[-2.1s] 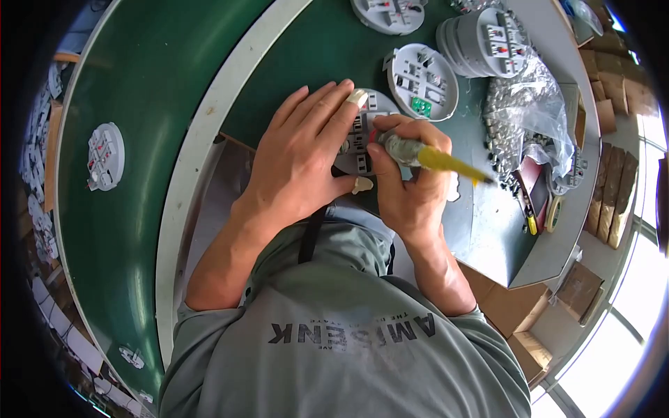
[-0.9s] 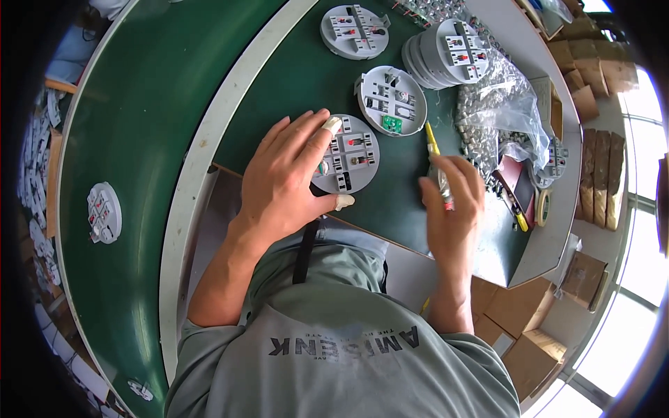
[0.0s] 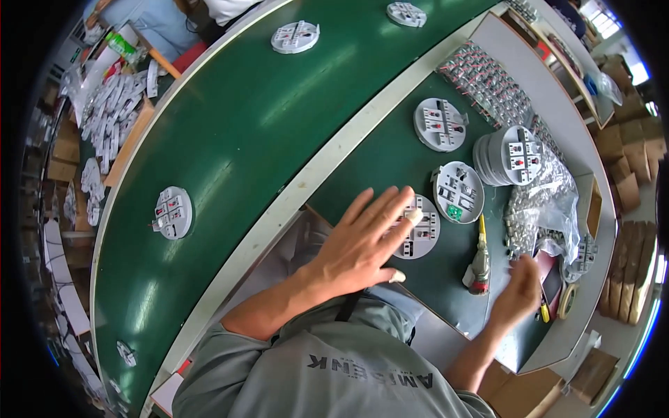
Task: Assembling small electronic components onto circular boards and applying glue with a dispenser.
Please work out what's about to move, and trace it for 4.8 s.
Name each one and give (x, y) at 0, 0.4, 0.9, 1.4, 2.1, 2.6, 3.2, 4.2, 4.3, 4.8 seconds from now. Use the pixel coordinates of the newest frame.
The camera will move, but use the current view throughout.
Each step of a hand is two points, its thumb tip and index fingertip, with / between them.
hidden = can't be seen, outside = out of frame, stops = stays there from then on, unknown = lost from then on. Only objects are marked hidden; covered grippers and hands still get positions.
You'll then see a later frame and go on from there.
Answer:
round grey plastic board: (411, 226) (398, 246) (405, 229) (406, 229) (407, 232) (404, 230) (318, 76) (305, 98) stops
round grey plastic board: (295, 38) (295, 38) (295, 38) (295, 38) (295, 38) (295, 38) (295, 38) (361, 188) (367, 196) (395, 228)
left hand: (394, 270)/(416, 210) (371, 268)/(388, 240) (386, 207)/(390, 194) (386, 206)/(389, 195) (385, 206)/(390, 195) (383, 208)/(390, 193) (333, 106)/(327, 84) (330, 206)/(345, 206) (337, 218)/(351, 220) (382, 260)/(393, 191)
right hand: (515, 264)/(520, 255) (545, 212)/(546, 210) (549, 210)/(550, 205) (555, 214)/(557, 210) (558, 215)/(560, 211) (558, 212)/(560, 210) (555, 213)/(558, 208) (553, 216)/(555, 210) (552, 216)/(556, 210) (550, 223)/(549, 218)

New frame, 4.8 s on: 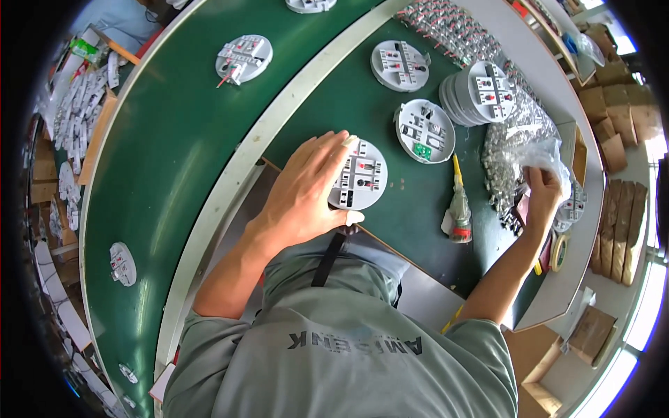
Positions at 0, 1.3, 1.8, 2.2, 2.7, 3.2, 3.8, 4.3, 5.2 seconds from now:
glue dispenser with yellow end: (460, 205) (460, 205) (460, 205) (460, 205) (460, 205) (460, 205) (460, 205) (509, 226) (459, 174)
round grey plastic board: (353, 175) (367, 182) (367, 183) (364, 177) (372, 166) (373, 157) (371, 164) (384, 166) (379, 159)
small component with red wire: hidden hidden hidden (512, 153) (481, 226) (352, 177) (365, 167) stops
left hand: (350, 215)/(349, 138) (367, 222)/(356, 144) (375, 216)/(353, 151) (368, 216)/(355, 136) (353, 201)/(351, 115) (351, 193)/(353, 121) (355, 196)/(353, 125) (371, 204)/(367, 126) (364, 193)/(362, 124)
right hand: (533, 166)/(532, 160) (484, 50)/(479, 42) (474, 53)/(478, 42) (508, 152)/(522, 143) (475, 230)/(488, 223) (360, 182)/(357, 173) (388, 192)/(389, 166) (484, 232)/(493, 220) (416, 176)/(434, 158)

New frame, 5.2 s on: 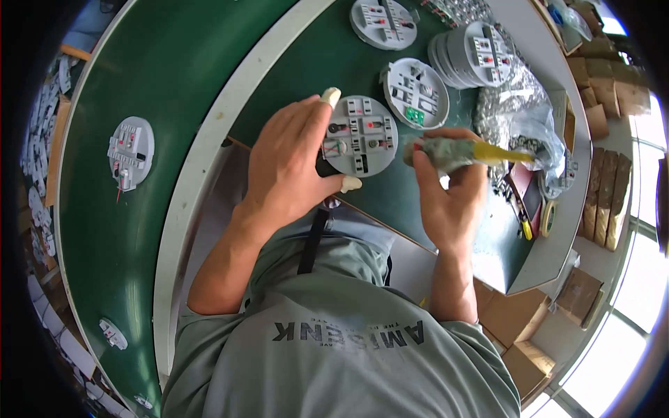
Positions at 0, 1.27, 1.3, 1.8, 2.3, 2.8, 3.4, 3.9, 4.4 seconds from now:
round grey plastic board: (359, 136) (368, 127) (368, 128) (367, 126) (374, 120) (376, 125) (362, 110) (360, 112) (357, 110)
left hand: (344, 177)/(336, 96) (353, 169)/(358, 84) (353, 168)/(357, 84) (348, 162)/(359, 83) (351, 162)/(356, 73) (351, 183)/(375, 110) (341, 85)/(343, 86) (337, 82)/(342, 89) (332, 73)/(338, 97)
right hand: (407, 156)/(428, 133) (391, 150)/(390, 131) (387, 149)/(386, 132) (377, 140)/(382, 136) (475, 175)/(479, 160) (511, 129)/(512, 125) (530, 131)/(532, 125) (535, 139)/(535, 138) (542, 138)/(534, 138)

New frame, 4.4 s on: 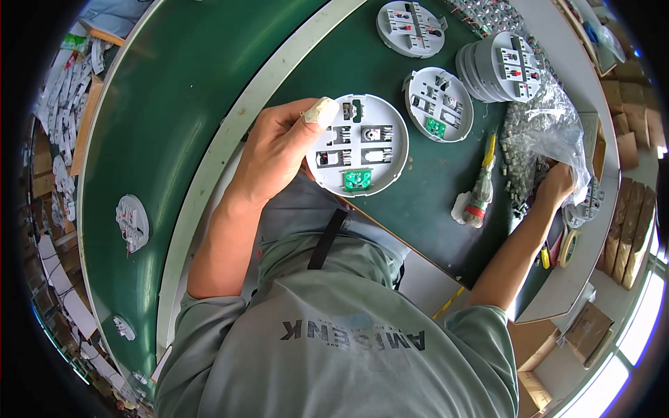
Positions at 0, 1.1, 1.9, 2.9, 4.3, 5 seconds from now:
round grey plastic board: (358, 145) (356, 151) (349, 154) outside outside outside
round grey plastic board: (191, 5) (191, 5) (191, 5) (191, 5) (377, 120) (384, 128)
left hand: (325, 107)/(338, 126) (322, 119)/(334, 122) (307, 112)/(322, 135) (271, 4)/outside (350, 165)/(361, 110) (368, 166)/(379, 90)
right hand: (568, 151)/(560, 148) (565, 152)/(567, 143) (567, 154)/(566, 146) (551, 146)/(550, 139) (540, 143)/(543, 139) (391, 147)/(394, 137)

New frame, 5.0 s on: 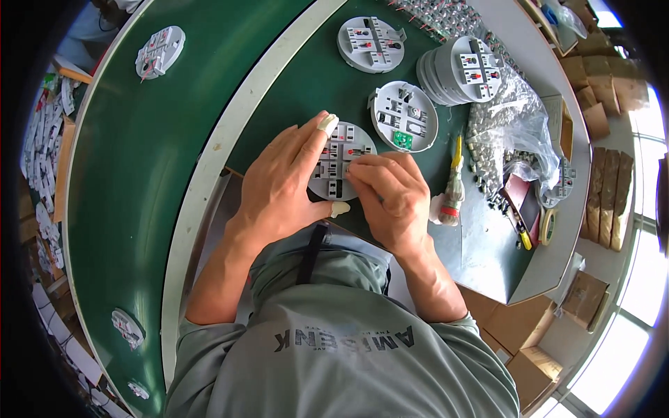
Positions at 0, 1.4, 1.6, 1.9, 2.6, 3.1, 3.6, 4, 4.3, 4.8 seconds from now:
glue dispenser with yellow end: (455, 186) (455, 186) (455, 186) (455, 186) (455, 186) (455, 186) (455, 186) (455, 186) (455, 176) (440, 169)
round grey plastic board: (340, 161) (348, 154) (343, 154) (346, 157) (345, 155) (342, 151) (347, 147) stops
small component with red wire: hidden hidden (442, 5) (438, 37) (404, 183) (322, 166) (319, 166) (328, 164) stops
left hand: (335, 203)/(328, 118) (348, 203)/(339, 133) (348, 203)/(341, 133) (353, 202)/(343, 133) (329, 192)/(330, 111) (320, 184)/(322, 106) (319, 179)/(331, 110) (325, 190)/(323, 109) (332, 198)/(329, 109) (331, 189)/(333, 111)
right hand: (354, 179)/(354, 168) (436, 12)/(443, 6) (436, 11)/(443, 5) (463, 2)/(468, 7) (404, 194)/(413, 180) (330, 173)/(329, 161) (332, 180)/(330, 172) (371, 176)/(376, 148) (460, 187)/(477, 169) (383, 180)/(417, 142)

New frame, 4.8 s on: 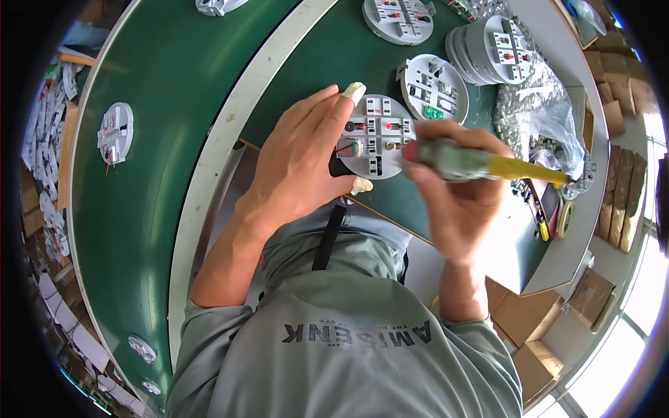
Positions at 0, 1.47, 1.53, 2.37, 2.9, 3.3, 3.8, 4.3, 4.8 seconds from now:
glue dispenser with yellow end: (476, 164) (500, 164) (487, 166) (482, 172) stops
round grey plastic board: (375, 137) (375, 121) (376, 121) (375, 127) (377, 129) (375, 126) (370, 124) (365, 136) (364, 175)
left hand: (351, 174)/(357, 89) (360, 164)/(359, 84) (358, 162)/(358, 80) (365, 162)/(361, 89) (369, 170)/(365, 97) (349, 165)/(343, 106) (368, 168)/(359, 93) (356, 192)/(349, 102) (342, 189)/(347, 155)
right hand: (414, 172)/(454, 133) (470, 172)/(489, 160) (476, 182)/(494, 171) (394, 143)/(395, 134) (541, 158)/(545, 147) (526, 112)/(529, 105) (539, 116)/(541, 109) (543, 121)/(548, 116) (544, 121)/(548, 116)

